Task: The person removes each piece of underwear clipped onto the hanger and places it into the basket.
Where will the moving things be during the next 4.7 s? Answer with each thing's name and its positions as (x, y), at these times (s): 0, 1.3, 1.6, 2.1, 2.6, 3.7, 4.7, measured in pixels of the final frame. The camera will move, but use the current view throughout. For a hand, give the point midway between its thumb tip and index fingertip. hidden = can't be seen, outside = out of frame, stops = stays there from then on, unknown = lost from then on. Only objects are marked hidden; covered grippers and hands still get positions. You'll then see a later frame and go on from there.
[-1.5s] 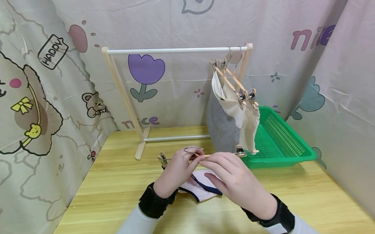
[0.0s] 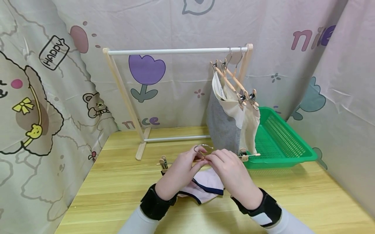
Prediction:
pink underwear with navy trim: (202, 185) (194, 179) (194, 179) (192, 177) (191, 176) (191, 175) (192, 182)
wooden clip hanger: (208, 159) (215, 148) (215, 148) (217, 148) stops
left hand: (210, 159) (175, 136) (177, 139) (177, 140) (178, 140) (180, 140) (182, 141)
right hand: (209, 163) (221, 151) (221, 152) (222, 150) (223, 150) (224, 150) (226, 149)

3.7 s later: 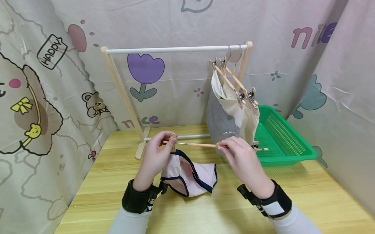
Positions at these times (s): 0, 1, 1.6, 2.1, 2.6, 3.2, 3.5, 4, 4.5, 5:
wooden clip hanger: (216, 146) (217, 145) (217, 145) (217, 144) (218, 145) (218, 145) (218, 144) (214, 138) (205, 132) (194, 124)
left hand: (179, 139) (181, 140) (182, 140) (183, 141) (183, 142) (183, 144) (182, 143) (175, 139) (162, 134) (150, 131)
right hand: (223, 149) (226, 148) (225, 148) (226, 147) (226, 147) (225, 147) (224, 147) (228, 142) (222, 153) (211, 159)

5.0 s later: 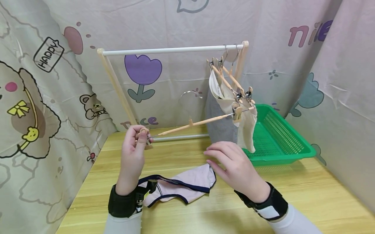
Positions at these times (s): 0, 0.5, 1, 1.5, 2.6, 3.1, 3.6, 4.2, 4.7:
pink underwear with navy trim: (182, 185) (182, 185) (182, 185) (182, 185) (174, 189) (173, 188) (172, 191) (171, 195) (169, 194)
wooden clip hanger: (192, 125) (180, 118) (170, 112) (167, 111) stops
left hand: (148, 132) (136, 129) (130, 127) (128, 127) stops
right hand: (209, 159) (204, 161) (193, 174) (186, 186) (186, 196) (188, 194) (193, 193) (198, 188) (196, 178)

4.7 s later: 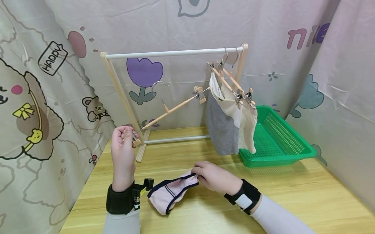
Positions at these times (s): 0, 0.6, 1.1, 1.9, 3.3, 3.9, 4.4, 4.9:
pink underwear with navy trim: (173, 192) (187, 177) (193, 163) (221, 144) (297, 122) (304, 118) (307, 117) (314, 116)
right hand: (198, 178) (203, 162) (213, 151) (246, 133) (340, 109) (349, 107) (350, 108) (356, 107)

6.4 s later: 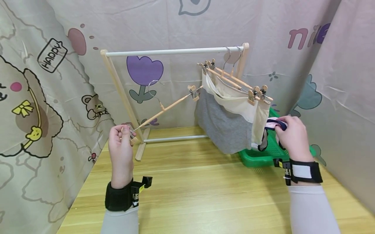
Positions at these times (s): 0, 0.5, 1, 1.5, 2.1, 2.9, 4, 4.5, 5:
pink underwear with navy trim: (271, 127) (264, 140) (258, 151) (257, 152) (258, 152) (261, 152) stops
wooden clip hanger: (163, 110) (163, 111) (162, 111) (162, 110) (161, 110) (158, 112) (141, 79) (136, 73) (136, 76)
left hand: (126, 126) (126, 126) (124, 126) (124, 126) (123, 127) (122, 127) (103, 91) (100, 84) (102, 87)
right hand: (284, 124) (270, 132) (260, 143) (259, 146) (262, 142) (275, 125) (278, 119) (275, 120) (272, 121)

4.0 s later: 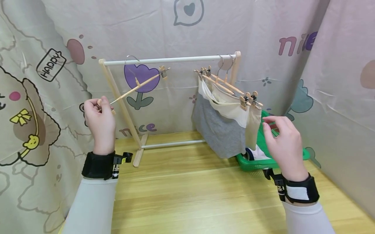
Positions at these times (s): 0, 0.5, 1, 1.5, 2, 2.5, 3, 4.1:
left hand: (101, 98) (98, 91) (100, 94) (105, 97) (111, 100) (105, 95) (121, 92) (198, 93)
right hand: (270, 122) (268, 123) (265, 124) (262, 125) stops

